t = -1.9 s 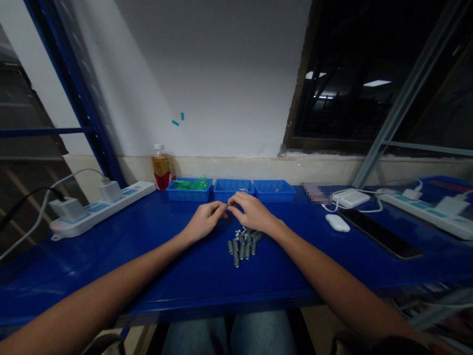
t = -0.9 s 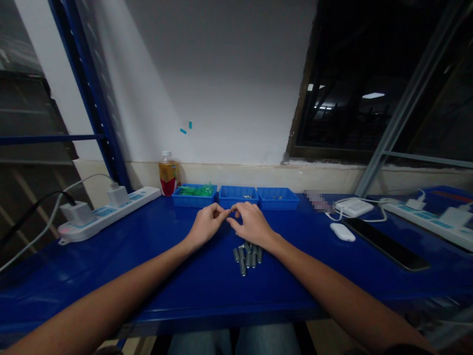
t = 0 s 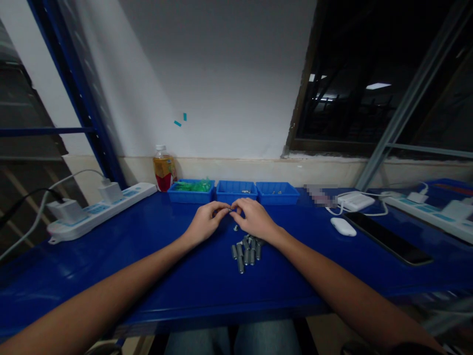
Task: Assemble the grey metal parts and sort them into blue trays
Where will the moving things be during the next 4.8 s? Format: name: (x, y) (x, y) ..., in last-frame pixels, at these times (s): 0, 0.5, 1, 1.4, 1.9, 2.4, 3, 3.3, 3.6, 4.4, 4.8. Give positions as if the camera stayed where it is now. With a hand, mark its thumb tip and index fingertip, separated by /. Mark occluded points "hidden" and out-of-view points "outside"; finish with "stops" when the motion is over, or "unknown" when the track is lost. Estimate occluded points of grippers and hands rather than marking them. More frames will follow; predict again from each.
small silver screw: (236, 228) (236, 228) (236, 228) (237, 231) hidden hidden hidden hidden hidden hidden (230, 209)
left hand: (229, 210)/(231, 210) (231, 214)/(234, 210) (229, 208)/(231, 215) (237, 234)/(239, 234) (232, 212)/(231, 215) (234, 215)/(232, 208) (230, 208)/(229, 213) (231, 208)/(228, 214) (232, 209)/(230, 211) (231, 210)/(230, 215) (230, 210)/(230, 211)
right hand: (232, 214)/(232, 212) (234, 209)/(236, 216) (232, 213)/(231, 212) (269, 189)/(271, 191) (232, 211)/(228, 209) (235, 215)/(233, 213) (230, 216)/(231, 211) (231, 215)/(232, 217) (233, 212)/(233, 217) (235, 212)/(233, 212) (236, 212)/(231, 211)

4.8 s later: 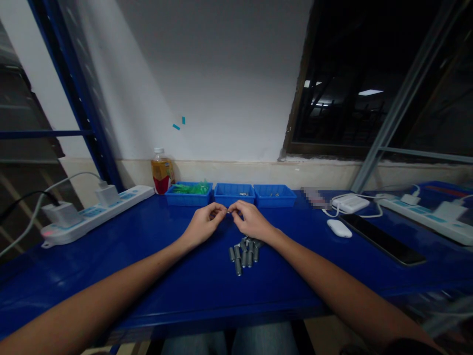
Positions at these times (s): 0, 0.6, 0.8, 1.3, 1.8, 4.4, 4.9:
grey metal sleeve: hidden hidden (243, 245) (241, 243) (227, 212) hidden hidden
left hand: (227, 212)/(227, 214) (237, 235)/(246, 230) (238, 241)/(244, 241) (235, 239)/(239, 239) (228, 214)/(222, 212) (239, 242)/(237, 240) (239, 240)/(236, 237)
right hand: (233, 214)/(228, 214) (265, 188)/(265, 191) (277, 188)/(278, 191) (241, 202)/(242, 203) (233, 216)/(230, 214) unknown

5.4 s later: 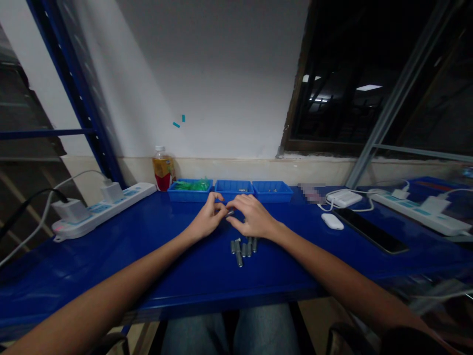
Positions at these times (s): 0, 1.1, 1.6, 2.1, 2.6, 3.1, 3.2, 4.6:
grey metal sleeve: hidden (234, 245) (234, 245) (234, 245) (234, 245) (234, 245) (234, 245) (228, 230)
left hand: (230, 208)/(224, 204) (232, 211)/(232, 210) (235, 216)/(235, 216) (231, 212)/(234, 215) (230, 207)/(230, 220) (232, 210)/(233, 211) (229, 207)/(229, 216) (231, 226)/(238, 225)

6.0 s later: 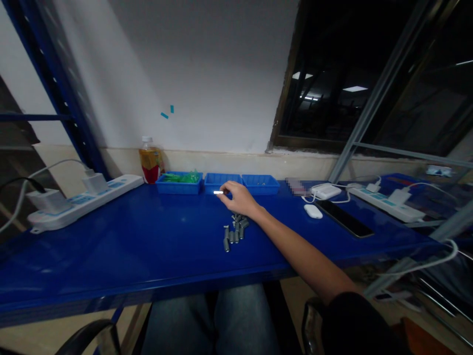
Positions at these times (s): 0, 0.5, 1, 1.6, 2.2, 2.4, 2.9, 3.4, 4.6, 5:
grey metal sleeve: (219, 192) (223, 190) (223, 186) (232, 183) (239, 182) (239, 182) hidden hidden hidden hidden
small silver screw: (226, 227) (226, 227) (226, 227) (226, 227) (226, 224) hidden hidden hidden hidden (218, 191)
right hand: (218, 194)/(221, 195) (221, 192)/(224, 193) (225, 184)/(226, 195) (221, 189)/(220, 193) (241, 182)/(241, 184) (240, 182)/(242, 183) (232, 186)/(233, 185) (219, 201)/(217, 198) (218, 189)/(220, 192) (222, 196)/(219, 193)

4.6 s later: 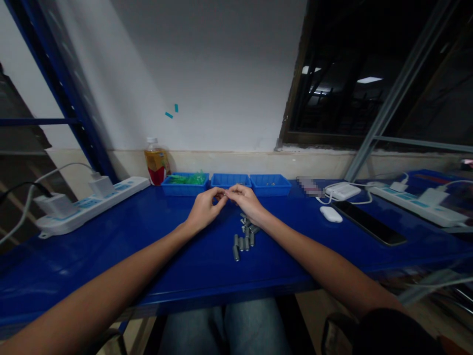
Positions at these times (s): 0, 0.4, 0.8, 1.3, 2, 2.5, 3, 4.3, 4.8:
grey metal sleeve: hidden hidden hidden hidden (237, 218) (236, 214) (234, 204) (249, 183) hidden
left hand: (227, 198)/(228, 196) (227, 198)/(229, 201) (227, 201)/(226, 211) (227, 199)/(225, 211) (238, 222)/(238, 218) (234, 215)/(235, 213) (232, 204)/(232, 202) (237, 218)/(244, 212) (236, 221)/(240, 219)
right hand: (226, 192)/(228, 196) (230, 200)/(227, 196) (229, 203)/(227, 201) (228, 204)/(226, 200) (265, 178)/(265, 178) (259, 178)/(260, 180) (258, 180)/(258, 178) (247, 185)/(247, 185) (247, 185)/(248, 185)

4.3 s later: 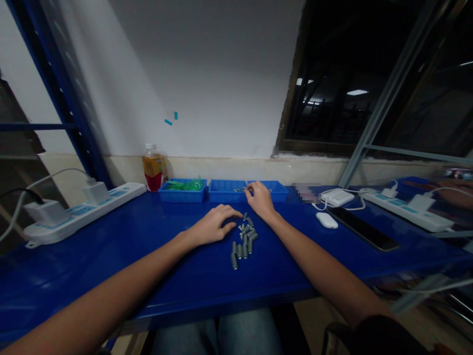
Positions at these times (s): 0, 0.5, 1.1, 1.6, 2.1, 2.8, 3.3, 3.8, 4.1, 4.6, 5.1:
small silver screw: (240, 228) (237, 225) hidden hidden (223, 200) (223, 200) hidden hidden hidden hidden hidden
small silver screw: hidden hidden hidden hidden hidden hidden hidden hidden (234, 225) (231, 214) (227, 203)
left hand: (236, 224)/(242, 218) (235, 228)/(238, 226) (225, 203)/(221, 214) (223, 208)/(226, 202) (223, 202)/(224, 207) (222, 201)/(223, 205) (223, 202)/(224, 207) (236, 229)/(247, 224) (236, 226)/(237, 225) (228, 204)/(228, 197) (228, 204)/(226, 200)
right hand: (245, 191)/(245, 191) (245, 191)/(246, 191) (223, 209)/(223, 207) (225, 203)/(225, 207) (225, 205)/(223, 202) (226, 202)/(227, 206) (227, 204)/(223, 199) (256, 182)/(256, 187) (264, 187)/(266, 191) (228, 203)/(223, 201) (231, 204)/(231, 206)

